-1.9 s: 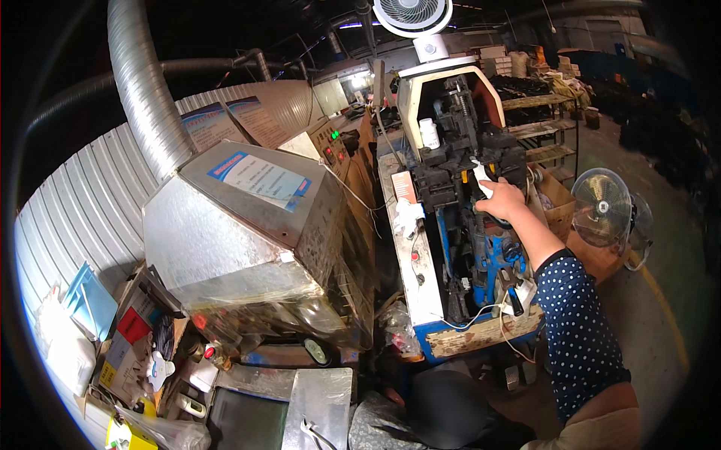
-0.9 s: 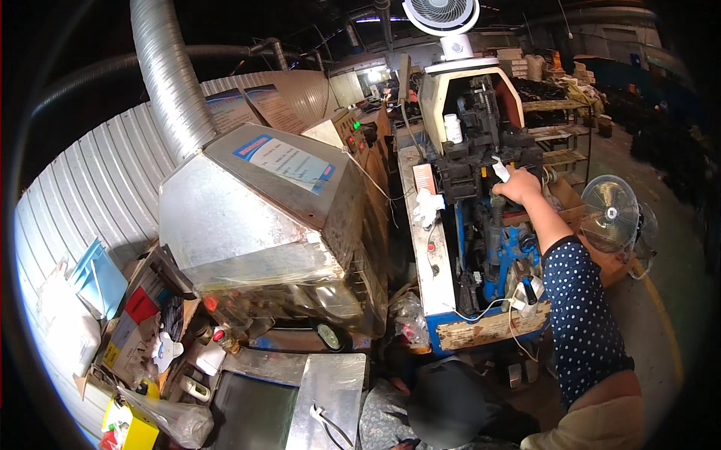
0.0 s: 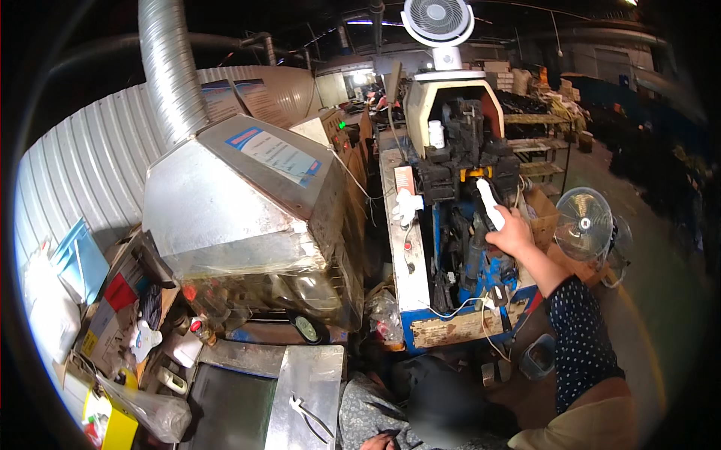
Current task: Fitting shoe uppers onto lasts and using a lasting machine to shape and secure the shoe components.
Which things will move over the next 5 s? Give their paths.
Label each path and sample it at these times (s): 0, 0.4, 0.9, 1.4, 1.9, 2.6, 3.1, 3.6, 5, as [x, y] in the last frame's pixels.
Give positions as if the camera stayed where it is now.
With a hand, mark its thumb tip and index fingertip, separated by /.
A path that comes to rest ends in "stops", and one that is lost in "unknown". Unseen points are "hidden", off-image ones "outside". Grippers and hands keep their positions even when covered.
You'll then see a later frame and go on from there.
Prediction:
black shoe on a last with white insole: [490, 206] [388, 346] outside [297, 321] stops
black shoe on a last with white insole: hidden hidden hidden hidden outside [364, 443] [360, 447] [363, 440] [344, 424]
left hand: [391, 443]/[388, 438] [352, 415]/[360, 397] outside unknown
right hand: [494, 236]/[499, 206] [414, 407]/[415, 352] [380, 427]/[364, 430] [307, 361]/[303, 350] [372, 406]/[365, 402] [355, 427]/[351, 420] [388, 419]/[386, 429] [373, 431]/[383, 422] [382, 446]/[367, 413]

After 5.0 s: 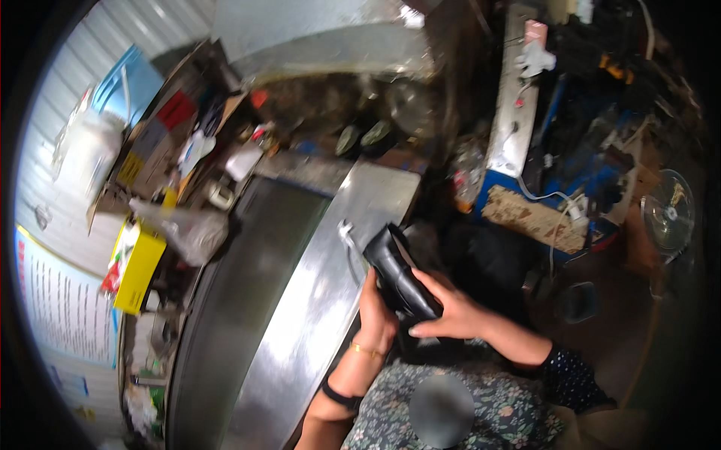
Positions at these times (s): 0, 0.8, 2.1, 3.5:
black shoe on a last with white insole: [402, 273] [619, 98] [615, 81] [617, 73]
left hand: [374, 267]/[397, 261] [424, 320]/[423, 307] [422, 311]/[421, 304] [424, 310]/[422, 304]
right hand: [422, 316]/[422, 267] [616, 129]/[620, 99] [605, 93]/[611, 73] [611, 85]/[628, 73]

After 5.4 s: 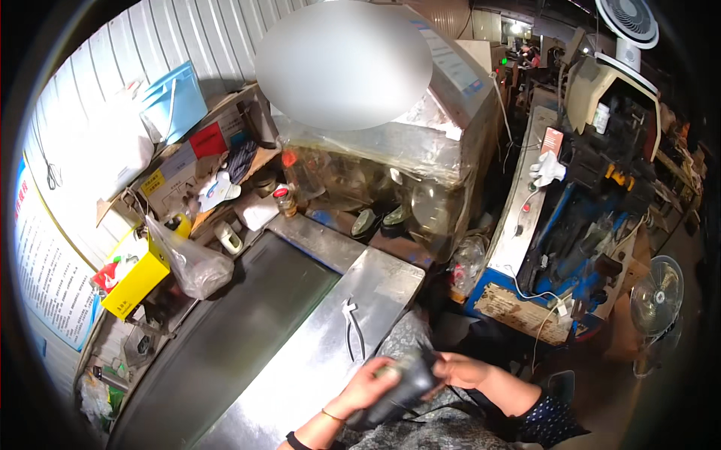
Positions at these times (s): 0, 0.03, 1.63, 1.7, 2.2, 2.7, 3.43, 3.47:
black shoe on a last with white insole: [400, 388] [400, 397] hidden hidden [409, 231] stops
left hand: [380, 364]/[389, 354] [394, 379]/[397, 363] [349, 346]/[339, 330] [346, 346]/[336, 331] [338, 346]/[327, 331] [342, 342]/[331, 328] stops
right hand: [440, 371]/[420, 353] [434, 382]/[415, 366] [474, 325]/[478, 319] [477, 327]/[483, 324] [509, 356]/[513, 359] [580, 323]/[584, 315] [545, 316]/[554, 309] [543, 316]/[552, 309]

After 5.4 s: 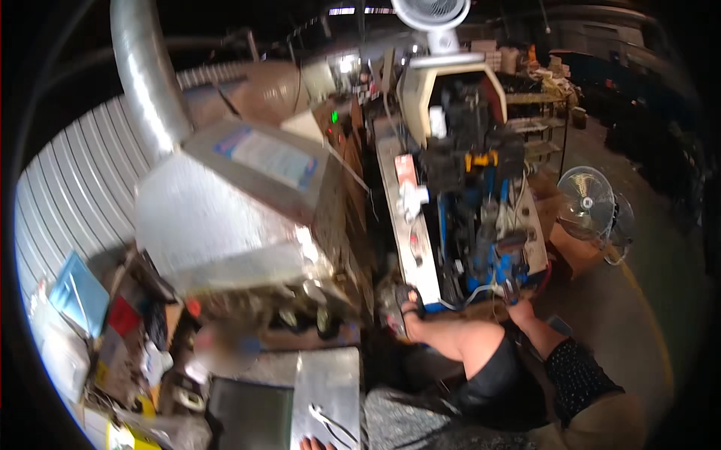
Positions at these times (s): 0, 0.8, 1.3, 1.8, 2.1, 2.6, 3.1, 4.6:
left hand: [328, 441]/[310, 433] [327, 440]/[310, 433] [326, 440]/[309, 433] [326, 439]/[309, 430] [324, 439]/[308, 430] [327, 441]/[310, 433] [327, 440]/[310, 433] [359, 364]/[341, 355]
right hand: [506, 303]/[513, 296] [509, 309]/[513, 308] [509, 310]/[514, 310] [508, 307]/[512, 308] [510, 310]/[515, 311] [509, 310]/[514, 310] [509, 308]/[514, 308] [506, 310]/[512, 315]

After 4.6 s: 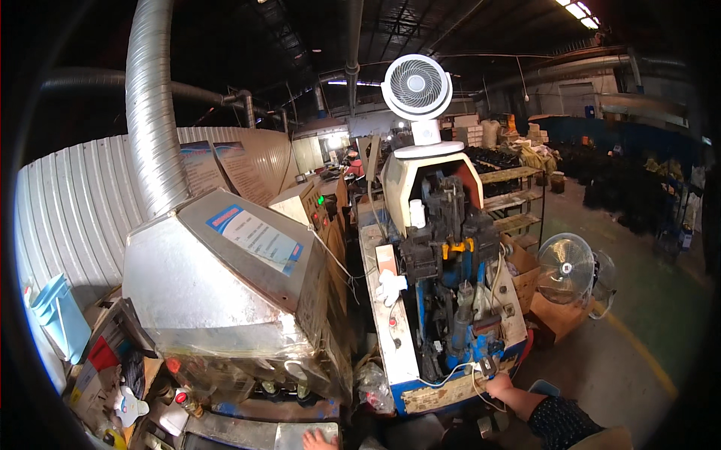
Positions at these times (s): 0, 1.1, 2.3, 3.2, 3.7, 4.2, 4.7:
right hand: [483, 383]/[489, 387] [424, 136]/[443, 129] [425, 141]/[444, 137] [427, 138]/[443, 137] [430, 140]/[440, 134] [432, 137]/[443, 138] [471, 389]/[481, 386]

